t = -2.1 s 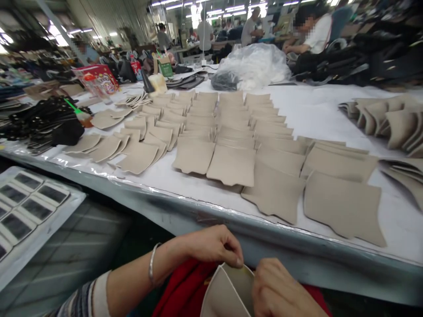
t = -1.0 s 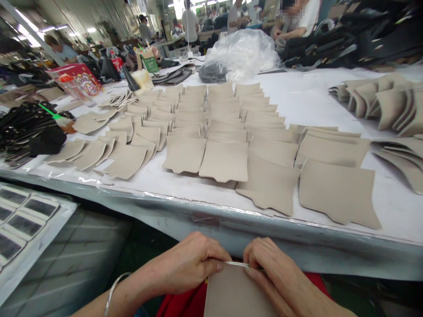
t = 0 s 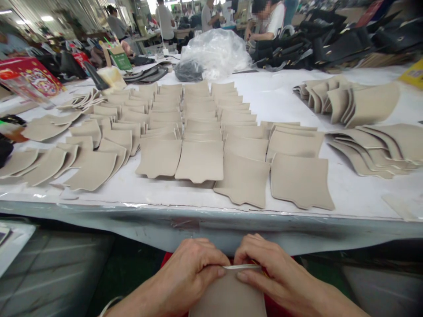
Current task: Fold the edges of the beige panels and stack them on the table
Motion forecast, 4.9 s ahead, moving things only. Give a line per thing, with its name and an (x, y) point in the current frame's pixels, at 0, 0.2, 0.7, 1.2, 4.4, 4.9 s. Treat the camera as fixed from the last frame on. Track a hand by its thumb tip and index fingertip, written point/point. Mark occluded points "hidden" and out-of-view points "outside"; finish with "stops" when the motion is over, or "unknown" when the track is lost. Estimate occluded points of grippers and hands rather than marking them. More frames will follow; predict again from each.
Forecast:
beige panel: (230, 295) (231, 295) (238, 299) (237, 298) (411, 139) (411, 139)
beige panel: (300, 180) (300, 180) (300, 180) (300, 180) (304, 180) (313, 213)
left hand: (226, 272)/(232, 284) (225, 270)/(231, 283) (240, 272)/(237, 285) (237, 269)/(239, 281) unknown
right hand: (240, 270)/(242, 276) (243, 271)/(249, 280) (240, 270)/(248, 277) (247, 268)/(258, 280) (316, 177)/(322, 161) (346, 203)/(333, 213)

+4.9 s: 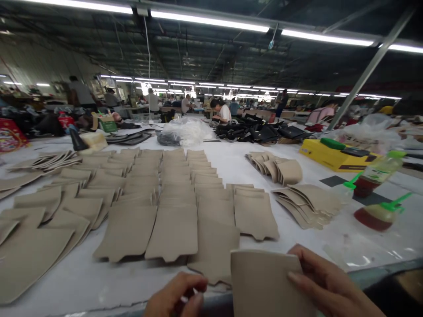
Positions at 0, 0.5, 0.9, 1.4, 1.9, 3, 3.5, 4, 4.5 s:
beige panel: (268, 286) outside outside outside outside outside outside outside outside
right hand: (288, 268)/(289, 279) outside outside outside outside outside outside outside outside

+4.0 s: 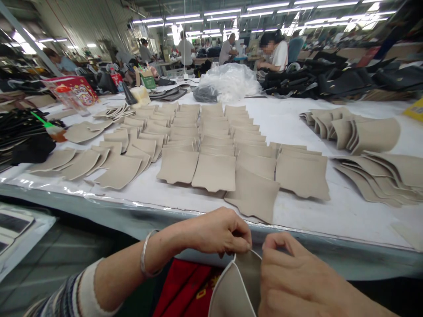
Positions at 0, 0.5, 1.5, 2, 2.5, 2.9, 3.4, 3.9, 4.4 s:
beige panel: (237, 289) (234, 303) (242, 304) (244, 310) (243, 307) (244, 310) (250, 307) (257, 307) (261, 303)
left hand: (241, 250)/(242, 256) (223, 291)/(225, 286) (214, 286)/(234, 293) (242, 283)/(242, 296) (225, 278)/(224, 290) (236, 286)/(231, 295) (245, 292)/(249, 300) (250, 289)/(252, 297) (256, 283)/(254, 299)
right hand: (257, 303)/outside (249, 286)/(254, 301) (248, 282)/(249, 291) (246, 284)/(249, 294) (246, 286)/(251, 297) (247, 285)/(254, 297) (261, 294)/(265, 295) (268, 298)/(279, 294) (270, 291)/(287, 297)

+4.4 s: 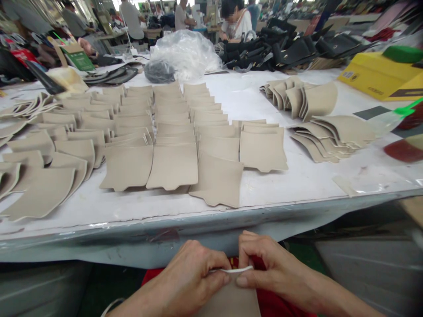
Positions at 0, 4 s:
stack of folded beige panels: (332, 138) (346, 142)
left hand: (224, 276)/(223, 293) (335, 141)/(304, 122)
right hand: (237, 280)/(254, 280) (362, 117)/(352, 122)

